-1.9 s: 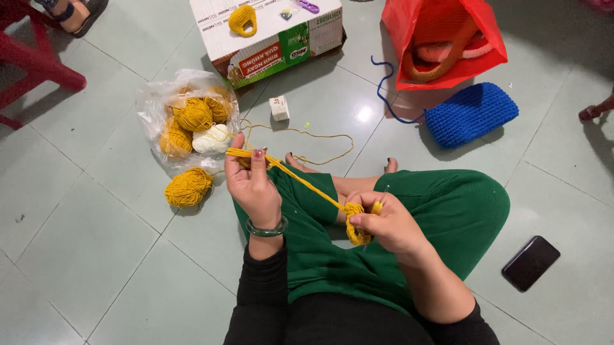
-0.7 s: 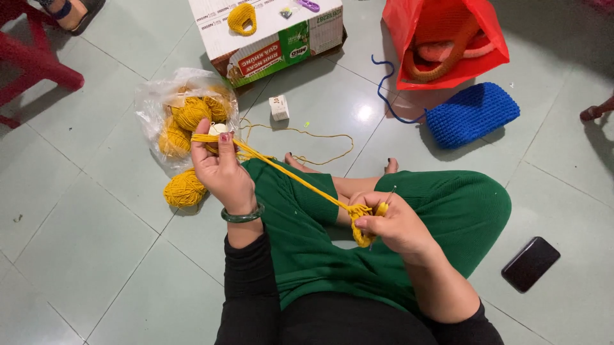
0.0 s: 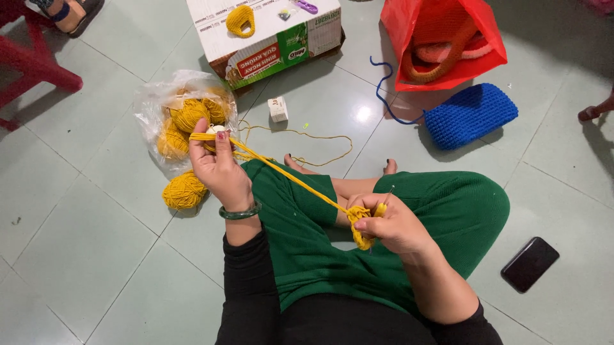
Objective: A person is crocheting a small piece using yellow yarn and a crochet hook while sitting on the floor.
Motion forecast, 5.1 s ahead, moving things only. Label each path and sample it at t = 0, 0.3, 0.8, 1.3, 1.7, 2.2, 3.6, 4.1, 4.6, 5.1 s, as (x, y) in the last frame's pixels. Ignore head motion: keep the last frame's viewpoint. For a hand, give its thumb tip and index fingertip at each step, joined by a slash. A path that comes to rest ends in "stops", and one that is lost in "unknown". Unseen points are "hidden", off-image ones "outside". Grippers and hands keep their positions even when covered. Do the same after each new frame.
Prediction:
small yellow crochet piece: (361, 227) (360, 227) (361, 209) (366, 203) (356, 204) (342, 188) (355, 196) (358, 196) (366, 198) (363, 200)
yellow-handled crochet hook: (381, 209) (380, 209) (391, 205) (399, 202) (388, 189) (365, 197) (368, 197) (369, 190) (376, 191) (372, 197)
left hand: (221, 129)/(204, 119) (217, 130)/(199, 120) (261, 142)/(248, 162) (360, 206)/(362, 193) (347, 190)/(339, 179) (338, 182)/(337, 169) (348, 191)/(349, 181) (346, 192)/(351, 177) (347, 197)/(342, 193) (349, 206)/(357, 174)
right hand: (351, 224)/(351, 220) (352, 225)/(351, 222) (356, 216)/(358, 214) (364, 209)/(368, 208) (357, 201)/(376, 164) (362, 203)/(364, 192) (361, 204)/(363, 189) (372, 195)/(366, 182) (377, 195)/(375, 184) (367, 205)/(367, 175)

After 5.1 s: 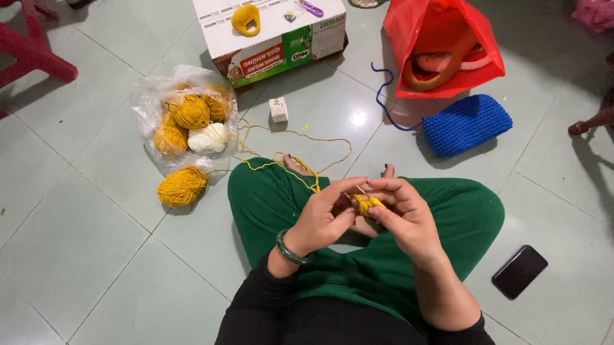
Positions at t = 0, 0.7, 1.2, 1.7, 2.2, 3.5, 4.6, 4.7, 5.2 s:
small yellow crochet piece: (366, 204) (362, 194) (356, 198) (353, 201) (349, 199) (345, 199) (349, 192) stops
left hand: (351, 209)/(361, 178) (357, 198)/(363, 188) (361, 208)/(358, 174) (362, 206)/(367, 189) (359, 202)/(359, 188) (354, 199)/(353, 193) (358, 193)/(357, 193) (357, 194)/(358, 193) (359, 201)/(356, 200)
right hand: (370, 208)/(370, 179) (365, 205)/(372, 189) (373, 206)/(372, 188) (373, 207)/(369, 194) (374, 207)/(365, 199) (372, 208)/(358, 194) (374, 214)/(364, 196) (374, 214)/(365, 196) (371, 221)/(365, 200)

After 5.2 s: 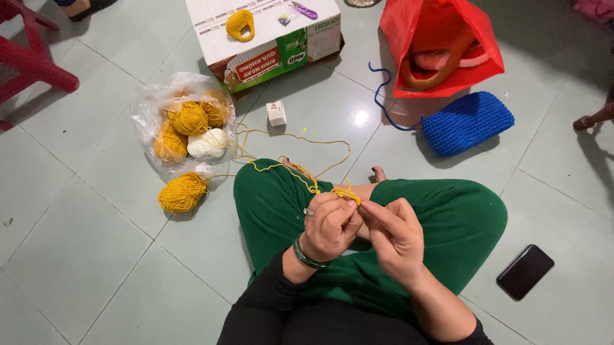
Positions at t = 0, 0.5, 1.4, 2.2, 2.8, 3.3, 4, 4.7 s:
small yellow crochet piece: (348, 196) (354, 202) (355, 203) (351, 199) (355, 204) (354, 212) (356, 202) (359, 206)
yellow-handled crochet hook: (366, 208) (372, 216) (372, 214) (371, 210) (381, 212) (371, 211) stops
right hand: (369, 224)/(362, 204) (366, 221)/(363, 202) (377, 219)/(368, 208) (374, 217)/(366, 202) (376, 213)/(373, 197) (374, 216)/(365, 208) stops

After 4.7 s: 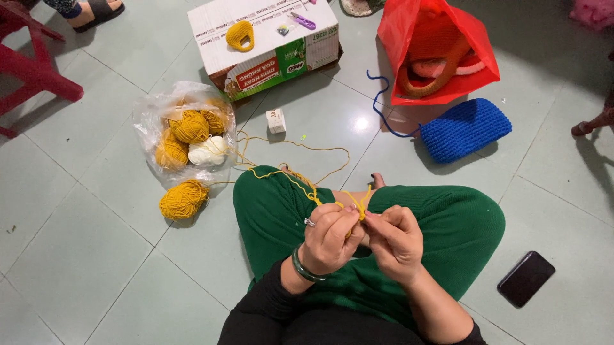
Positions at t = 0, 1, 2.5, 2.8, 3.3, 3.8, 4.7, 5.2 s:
small yellow crochet piece: (358, 210) (356, 200) (360, 215) (362, 216) (376, 211) (371, 216) (368, 206) (367, 207)
yellow-handled crochet hook: (369, 219) (388, 207) (372, 213) (373, 208) (388, 200) (391, 209) (382, 203) (389, 207)
left hand: (358, 210)/(361, 210) (362, 208)/(361, 195) (352, 207)/(372, 195) (359, 206)/(379, 187) (370, 199)/(365, 164) (365, 205)/(366, 161) (384, 218)/(345, 147) (370, 209)/(332, 144)
right hand: (371, 225)/(366, 216) (376, 206)/(369, 190) (380, 218)/(368, 206) (385, 215)/(370, 208) (384, 202)/(393, 180) (387, 211)/(387, 195) (387, 211)/(376, 192) (385, 211)/(387, 196)

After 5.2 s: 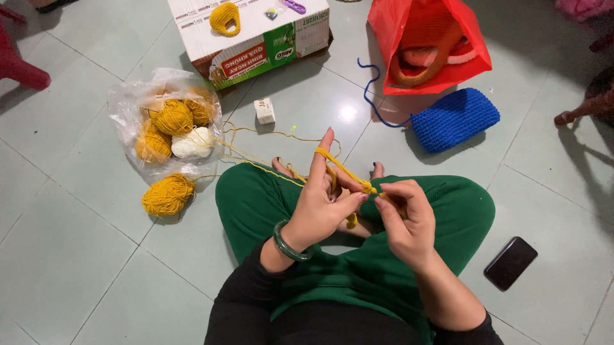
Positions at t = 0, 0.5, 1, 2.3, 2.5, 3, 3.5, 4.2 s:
small yellow crochet piece: (361, 196) (354, 206) (349, 213) (342, 212) (342, 212) (352, 207) (355, 204) (372, 236)
yellow-handled crochet hook: (383, 196) (387, 201) (382, 201) (374, 209) (375, 209) (385, 213) (386, 212) (392, 219)
left hand: (363, 198)/(323, 131) (362, 204)/(327, 126) (359, 214)/(332, 128) (345, 216)/(352, 150) (346, 214)/(353, 150) (353, 218)/(349, 145) (358, 216)/(346, 145) (335, 230)/(344, 226)
right hand: (378, 200)/(381, 184) (377, 201)/(375, 195) (381, 202)/(377, 198) (382, 209)/(372, 206) (386, 209)/(373, 205) (378, 213)/(370, 200) (381, 215)/(370, 203) (396, 221)/(386, 210)

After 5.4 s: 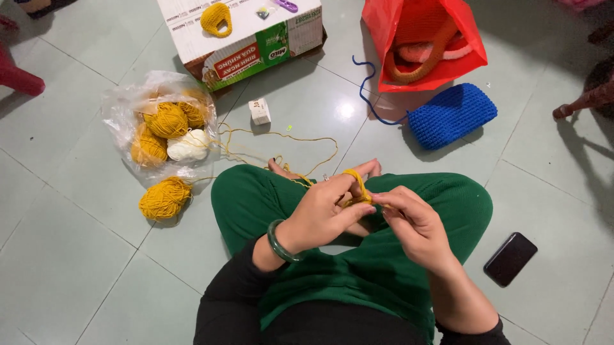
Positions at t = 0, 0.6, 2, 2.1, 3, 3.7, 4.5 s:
small yellow crochet piece: (359, 200) (355, 209) (347, 218) (347, 218) (352, 211) (354, 214) (360, 208)
yellow-handled crochet hook: (382, 203) (382, 205) (381, 217) (381, 218) (383, 214) (387, 219) (386, 211)
left hand: (372, 213)/(366, 199) (365, 208)/(357, 150) (353, 222)/(365, 168) (353, 222)/(366, 170) (357, 219)/(363, 159) (356, 218)/(370, 166) (369, 210)/(375, 166)
right hand: (386, 212)/(372, 198) (380, 211)/(380, 202) (383, 215)/(382, 213) (384, 216)/(383, 215) (385, 216)/(381, 209) (391, 220)/(384, 215) (389, 217)/(380, 192)

